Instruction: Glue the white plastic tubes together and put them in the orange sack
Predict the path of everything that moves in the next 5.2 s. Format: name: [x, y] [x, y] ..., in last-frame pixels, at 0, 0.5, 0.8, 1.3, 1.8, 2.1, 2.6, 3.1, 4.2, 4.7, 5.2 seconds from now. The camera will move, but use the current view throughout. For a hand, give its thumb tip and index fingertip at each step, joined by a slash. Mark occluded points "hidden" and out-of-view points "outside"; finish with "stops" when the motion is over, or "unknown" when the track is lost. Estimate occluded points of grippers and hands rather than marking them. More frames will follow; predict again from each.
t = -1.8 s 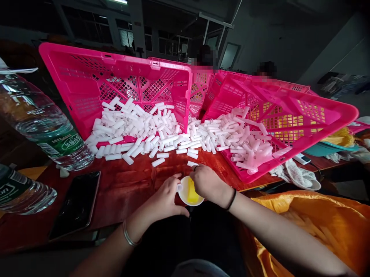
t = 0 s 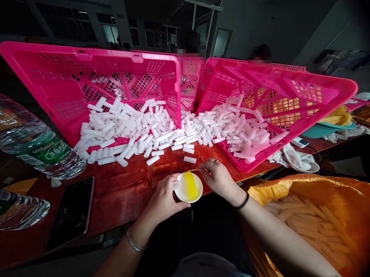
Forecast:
short white plastic tube: [175, 183] [176, 183] [175, 185] [176, 185] [176, 185] [177, 184] [176, 184] [177, 184] [175, 182] [186, 188] [189, 189]
long white plastic tube: hidden hidden hidden hidden [204, 177] [194, 177] [195, 179] [196, 179] [207, 175] [206, 184] [209, 186]
left hand: [186, 204]/[181, 178] [186, 205]/[180, 178] [186, 205]/[180, 178] [187, 206]/[180, 179] [188, 206]/[181, 181] [187, 206]/[181, 179] [187, 206]/[181, 179] [187, 205]/[181, 178] [178, 186]/[179, 180] [185, 189]/[190, 184] [182, 191]/[188, 183]
right hand: [205, 169]/[200, 172] [199, 167]/[196, 171] [190, 176]/[190, 176] [202, 140]/[204, 140] [210, 181]/[203, 174] [202, 180]/[192, 173] [202, 182]/[196, 177] [201, 180]/[197, 173] [212, 179]/[210, 174] [212, 187]/[207, 181] [211, 187]/[207, 185]

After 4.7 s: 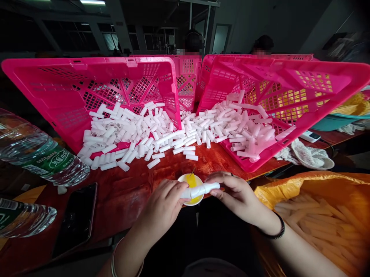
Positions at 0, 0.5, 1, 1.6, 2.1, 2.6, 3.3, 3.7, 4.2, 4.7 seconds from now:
short white plastic tube: [185, 193] [188, 194] [188, 197] [190, 196] [189, 201] [189, 201] [190, 207] [189, 210] [188, 207] [192, 205]
long white plastic tube: [205, 189] [209, 190] [211, 183] [214, 196] [215, 201] [214, 201] [216, 202] [213, 204] [211, 199] [212, 201]
left hand: [183, 194]/[189, 188] [181, 196]/[187, 187] [188, 200]/[190, 191] [190, 198]/[189, 189] [191, 205]/[191, 196] [190, 202]/[191, 196] [193, 210]/[194, 200] [194, 214]/[196, 203] [191, 210]/[193, 202] [193, 209]/[194, 202]
right hand: [212, 191]/[206, 185] [210, 192]/[207, 189] [214, 186]/[213, 184] [218, 204]/[213, 195] [222, 210]/[212, 199] [221, 211]/[211, 199] [224, 207]/[218, 197] [221, 205]/[214, 199] [215, 200]/[211, 197] [215, 205]/[209, 203]

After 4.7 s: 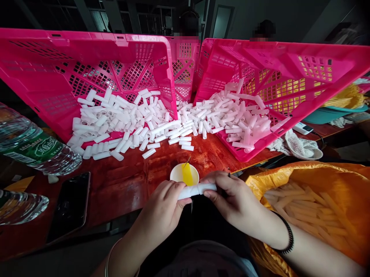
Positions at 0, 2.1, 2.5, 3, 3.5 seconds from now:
short white plastic tube: [149, 153] [151, 160] [161, 174] [172, 174] [172, 175]
left hand: [186, 196]/[187, 190] [151, 162]/[152, 159] [168, 179]/[166, 172] [185, 198]/[177, 169] [186, 198]/[177, 170]

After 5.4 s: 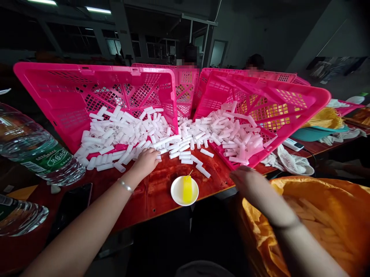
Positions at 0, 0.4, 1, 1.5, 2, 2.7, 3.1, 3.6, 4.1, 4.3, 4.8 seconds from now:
short white plastic tube: [158, 157] [156, 177] [176, 189] [179, 186] [174, 190] [172, 189] [171, 186] [186, 202] hidden hidden hidden
long white plastic tube: [203, 171] [205, 178] [191, 187] [194, 185] [189, 190] [188, 188] [187, 187] [192, 198] hidden hidden hidden
short white plastic tube: hidden [120, 167] [120, 167] [120, 167] [120, 167] [120, 167] [120, 167] [120, 167] [121, 172] [121, 174] [122, 179]
long white plastic tube: [197, 160] [197, 160] [197, 160] [197, 160] [197, 160] [197, 160] [197, 160] [197, 160] [197, 160] [197, 154] [202, 182]
left hand: [160, 158]/[161, 157] [155, 178]/[155, 175] [183, 208]/[180, 186] [189, 205]/[184, 179] [181, 211]/[179, 183] [180, 209]/[177, 182] [177, 204]/[173, 182] [188, 208]/[187, 207] [123, 168]/[130, 165] [127, 170]/[130, 166] [130, 182]/[127, 180]
right hand: [230, 175]/[231, 182] [206, 177]/[206, 177] [200, 193]/[194, 191] [200, 188]/[198, 188] [197, 196]/[193, 195] [197, 195]/[191, 190] [198, 193]/[192, 193] [196, 193]/[198, 202] [230, 173]/[234, 178] [193, 148]/[196, 156] [208, 185]/[211, 185]

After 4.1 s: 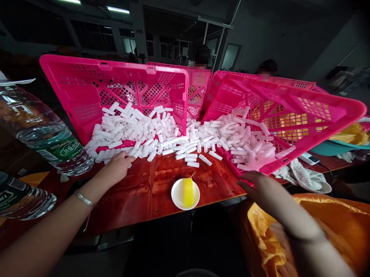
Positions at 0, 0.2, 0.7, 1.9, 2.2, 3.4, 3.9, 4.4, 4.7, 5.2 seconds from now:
short white plastic tube: [128, 168] [128, 170] [128, 175] [178, 188] [178, 188] hidden [244, 188] [223, 201] [204, 219] [211, 250]
long white plastic tube: [205, 159] [205, 157] [210, 188] [195, 194] [195, 196] hidden [264, 192] [246, 204] [228, 216] [224, 232]
short white plastic tube: hidden hidden [167, 168] [167, 168] [167, 168] [167, 168] [157, 191] [146, 218] [160, 218] [190, 236]
left hand: [130, 164]/[136, 161] [134, 166]/[137, 163] [135, 179]/[133, 176] [186, 212]/[181, 181] [185, 212]/[181, 180] [180, 240]/[177, 197] unknown
right hand: [240, 181]/[244, 187] [201, 150]/[204, 159] [216, 192]/[220, 191] [202, 198]/[198, 187] [202, 200]/[197, 192] unknown

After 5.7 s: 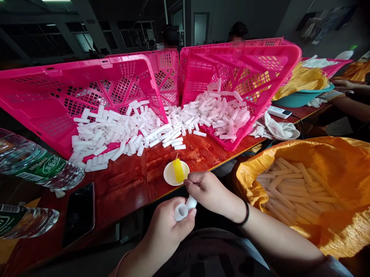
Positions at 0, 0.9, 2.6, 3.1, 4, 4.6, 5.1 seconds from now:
short white plastic tube: [190, 205] [171, 204] hidden hidden hidden hidden hidden
short white plastic tube: [181, 212] [135, 231] [130, 182] [147, 180] [164, 174] stops
long white plastic tube: [199, 133] [199, 133] [199, 133] [197, 138] [186, 178] [189, 177] [186, 178]
left hand: [192, 209]/[183, 222] [153, 199]/[160, 206] [140, 176]/[140, 179] [161, 184]/[155, 176] [177, 190]/[168, 169] stops
right hand: [185, 184]/[196, 194] [191, 177]/[198, 195] [263, 160]/[270, 156] [192, 137]/[197, 139] [189, 176]/[183, 176] [188, 174]/[184, 170] [188, 177]/[184, 176]

